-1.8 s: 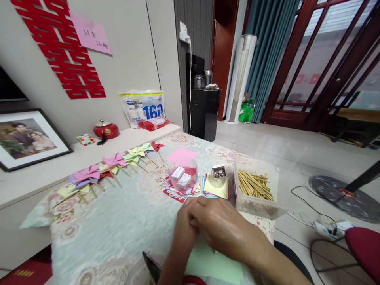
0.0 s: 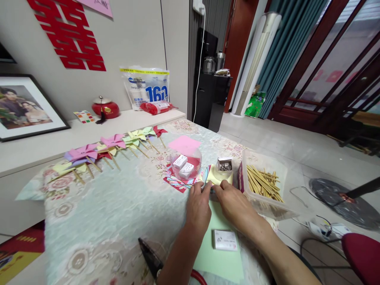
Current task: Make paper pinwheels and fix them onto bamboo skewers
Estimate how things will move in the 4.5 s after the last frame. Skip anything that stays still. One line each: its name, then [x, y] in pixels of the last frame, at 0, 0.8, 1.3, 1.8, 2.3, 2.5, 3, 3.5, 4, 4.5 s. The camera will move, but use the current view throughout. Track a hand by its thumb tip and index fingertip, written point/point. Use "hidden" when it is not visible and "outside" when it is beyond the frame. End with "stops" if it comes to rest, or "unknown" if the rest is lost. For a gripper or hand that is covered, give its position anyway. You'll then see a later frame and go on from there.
yellow paper square: [218, 177] [218, 177] [218, 177] [218, 177] [211, 176] [211, 175] [211, 175] [212, 176] [211, 176] [207, 183]
small clear plastic cup: [223, 173] [223, 173] [223, 173] [221, 171] [221, 169] [221, 169] [221, 169] [223, 167] [224, 165] [222, 168]
left hand: [202, 197]/[211, 182] [205, 192]/[211, 184] [210, 194]/[218, 184] [209, 199]/[220, 187] [210, 199]/[221, 187] [211, 198]/[221, 188] [210, 198]/[221, 188] [209, 197]/[219, 187] [203, 191]/[210, 180] [199, 187]/[206, 184]
right hand: [222, 195]/[215, 194] [222, 192]/[215, 189] [223, 190]/[216, 190] [223, 183]/[218, 185] [223, 183]/[218, 183] [223, 182]/[218, 181] [223, 182]/[218, 183] [224, 181]/[218, 181] [226, 177]/[218, 177] [225, 180]/[218, 177]

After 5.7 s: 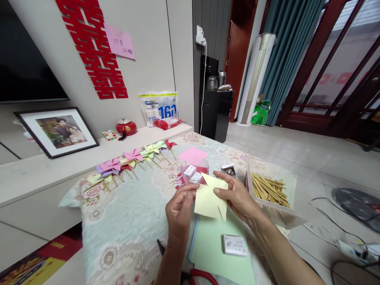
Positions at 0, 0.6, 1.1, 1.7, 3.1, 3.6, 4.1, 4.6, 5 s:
yellow paper square: [211, 198] [208, 193] [197, 194] [199, 193] [208, 209] [206, 212] [207, 210] [196, 201] [191, 200]
left hand: [191, 192]/[199, 195] [207, 193]/[203, 188] [204, 190]/[200, 185] [204, 190]/[203, 184] [211, 195]/[208, 194] [202, 189]/[200, 194] [211, 194]/[209, 196] [196, 186]/[196, 188] [190, 184]/[191, 184]
right hand: [214, 188]/[213, 171] [212, 186]/[219, 163] [206, 197]/[202, 174] [208, 193]/[203, 175] [206, 200]/[212, 205] [207, 204]/[213, 208] [207, 201]/[214, 206] [208, 201]/[215, 206] [213, 194]/[221, 203]

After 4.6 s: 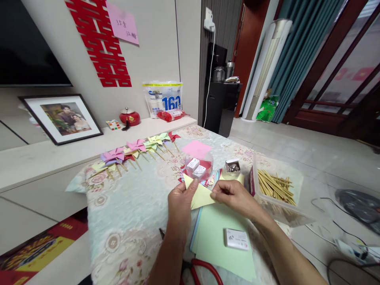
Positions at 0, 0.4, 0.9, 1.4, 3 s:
yellow paper square: [199, 194] [195, 192] [208, 202] [207, 196] outside
red-handled scissors: [187, 265] [187, 265] [187, 265] [187, 265] outside
left hand: [200, 179]/[200, 181] [195, 176]/[195, 177] [209, 182]/[211, 181] [212, 190]/[209, 184] outside/[147, 262]
right hand: [212, 194]/[219, 200] [218, 188]/[225, 197] [214, 193]/[208, 193] [213, 190]/[210, 189] outside

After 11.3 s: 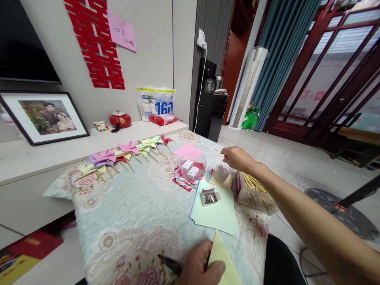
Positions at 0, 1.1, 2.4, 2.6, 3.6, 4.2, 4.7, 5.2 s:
yellow paper square: [222, 260] [187, 238] [174, 236] [188, 239] [202, 247] [205, 242] [205, 231] [207, 233]
left hand: [228, 265]/[224, 260] [188, 233]/[183, 225] [175, 231]/[169, 229] [189, 233]/[184, 226] [203, 240]/[200, 231] [208, 244]/[206, 237] [205, 244]/[203, 241] [207, 245]/[204, 248]
right hand: [225, 160]/[222, 157] [221, 205]/[218, 201] [212, 223]/[212, 228] [212, 222]/[209, 231] [216, 233]/[210, 228] [215, 246]/[208, 250] [214, 240]/[211, 244] [213, 237]/[216, 240]

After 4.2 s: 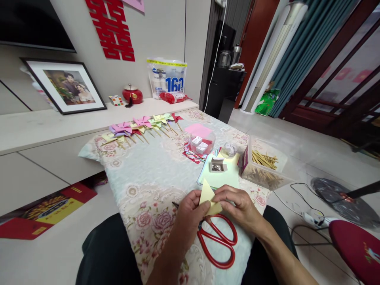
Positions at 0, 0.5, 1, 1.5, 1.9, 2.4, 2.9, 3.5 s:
yellow paper square: [209, 199] [210, 191] [211, 192] [211, 194] [207, 206] [207, 201] [203, 197] [195, 194]
left hand: [212, 200]/[210, 196] [209, 200]/[208, 198] [211, 201]/[208, 203] [209, 200]/[201, 189] [209, 199]/[208, 203] [204, 194]/[201, 199] [201, 193]/[198, 196] [197, 192]/[196, 196]
right hand: [218, 202]/[212, 204] [217, 198]/[214, 200] [217, 195]/[219, 198] [215, 196]/[221, 200] [212, 201]/[214, 200] [215, 194]/[217, 201] [212, 197]/[214, 205] [216, 199]/[214, 206]

